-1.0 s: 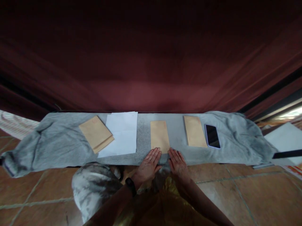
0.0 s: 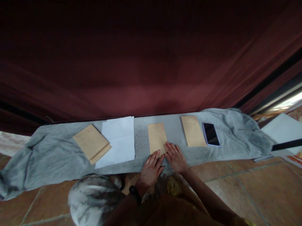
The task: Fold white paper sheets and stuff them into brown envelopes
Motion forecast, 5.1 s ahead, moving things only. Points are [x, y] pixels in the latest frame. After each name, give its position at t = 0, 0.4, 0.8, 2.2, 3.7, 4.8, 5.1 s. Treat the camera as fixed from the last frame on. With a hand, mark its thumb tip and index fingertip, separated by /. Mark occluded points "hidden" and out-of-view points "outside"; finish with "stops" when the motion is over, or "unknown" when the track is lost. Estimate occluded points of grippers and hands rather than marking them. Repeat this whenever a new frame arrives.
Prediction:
brown envelope: [158, 139] [158, 139] [158, 139] [158, 139] [158, 139] [156, 127] [157, 138]
left hand: [163, 167]/[164, 156] [163, 167]/[163, 157] [163, 166]/[164, 156] [164, 167]/[164, 156] [165, 142]/[167, 134] [152, 133]/[153, 134] [154, 150]/[151, 156]
right hand: [167, 155]/[165, 145] [162, 152]/[159, 144] [168, 151]/[165, 142] [159, 135]/[160, 127] [171, 160]/[166, 156] [176, 155]/[173, 147] [173, 158]/[170, 149]

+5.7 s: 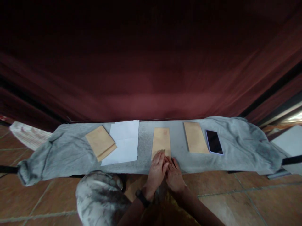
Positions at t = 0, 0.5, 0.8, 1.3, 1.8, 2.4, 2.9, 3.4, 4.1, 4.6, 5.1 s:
brown envelope: [161, 143] [161, 143] [161, 143] [161, 143] [161, 143] [161, 143] [161, 143] [161, 142] [174, 144] [169, 147] [169, 146]
left hand: [164, 164]/[164, 155] [166, 159]/[164, 149] [168, 147]/[167, 138] [168, 148]/[168, 139] [161, 156]/[156, 146] [161, 157]/[158, 149] [158, 156]/[154, 146] [158, 154]/[157, 149] [166, 158]/[161, 150] [162, 161]/[160, 153] [161, 162]/[159, 153]
right hand: [165, 170]/[161, 160] [168, 171]/[166, 161] [169, 172]/[166, 160] [169, 172]/[166, 159] [169, 172]/[169, 160] [169, 172]/[169, 160] [169, 171]/[168, 160] [168, 166]/[167, 157] [170, 159]/[167, 164] [172, 161]/[168, 166] [171, 164]/[168, 159]

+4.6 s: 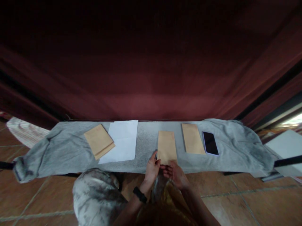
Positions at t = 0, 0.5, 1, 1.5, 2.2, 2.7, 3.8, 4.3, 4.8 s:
left hand: [160, 160]/[158, 153] [159, 162]/[157, 152] [163, 160]/[161, 153] [162, 156]/[160, 153] [162, 160]/[164, 155] [162, 163]/[166, 160] [173, 142]/[174, 135] [171, 152]/[173, 145] [170, 165]/[172, 154]
right hand: [169, 160]/[165, 166] [168, 163]/[165, 158] [167, 163]/[165, 154] [168, 162]/[166, 153] [172, 165]/[167, 156] [173, 164]/[167, 156] [174, 159]/[170, 154] [175, 160]/[171, 156] [176, 160]/[171, 154]

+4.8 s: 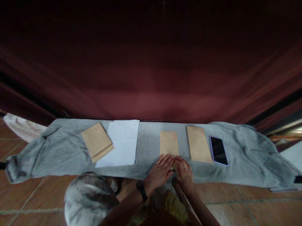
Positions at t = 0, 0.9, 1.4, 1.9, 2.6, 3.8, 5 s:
brown envelope: [169, 148] [169, 148] [170, 146] [199, 140] [198, 143] stops
white paper sheet: [120, 141] [120, 141] [120, 141] [120, 141] [120, 141] [120, 142] [160, 147]
left hand: [173, 173]/[175, 161] [163, 173]/[169, 166] [160, 169]/[168, 163] [160, 173]/[166, 165] [154, 170]/[156, 160] [130, 165]/[134, 160] [172, 173]/[173, 165]
right hand: [179, 168]/[174, 160] [180, 161]/[178, 159] [181, 160]/[178, 159] [211, 151]/[209, 150] [205, 152]/[207, 151] [178, 163]/[175, 155] [176, 158]/[174, 152]

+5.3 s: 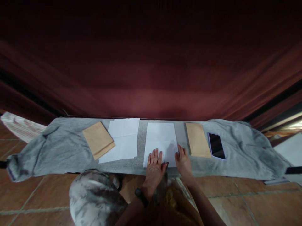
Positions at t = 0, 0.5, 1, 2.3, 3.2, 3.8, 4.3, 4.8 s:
left hand: [164, 163]/[162, 152] [156, 152]/[154, 143] [152, 151]/[147, 142] [150, 133]/[147, 127] [150, 153]/[146, 144] [158, 160]/[155, 150] [147, 149]/[146, 143] [147, 140]/[147, 142]
right hand: [177, 153]/[177, 145] [162, 152]/[162, 143] [172, 152]/[176, 143] [172, 132]/[175, 127] [174, 150]/[178, 142] [170, 161]/[172, 151] [178, 150]/[177, 145] [175, 141]/[174, 144]

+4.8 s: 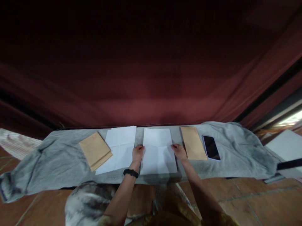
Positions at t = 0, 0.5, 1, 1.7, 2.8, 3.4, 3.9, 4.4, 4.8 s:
white paper sheet: [158, 148] [157, 136] [159, 143] [158, 157] stops
left hand: [144, 147]/[145, 149] [142, 136]/[140, 139] [144, 149]/[142, 154] [142, 168]/[142, 163] [152, 161]/[146, 152] [152, 162]/[144, 153] [151, 162]/[144, 153] [170, 163]/[165, 153] [158, 163]/[151, 153]
right hand: [172, 146]/[171, 149] [174, 134]/[175, 138] [176, 146]/[177, 150] [177, 163]/[177, 163] [168, 159]/[170, 150] [160, 162]/[161, 152] [164, 164]/[164, 154] [167, 166]/[165, 155] [165, 164]/[165, 154]

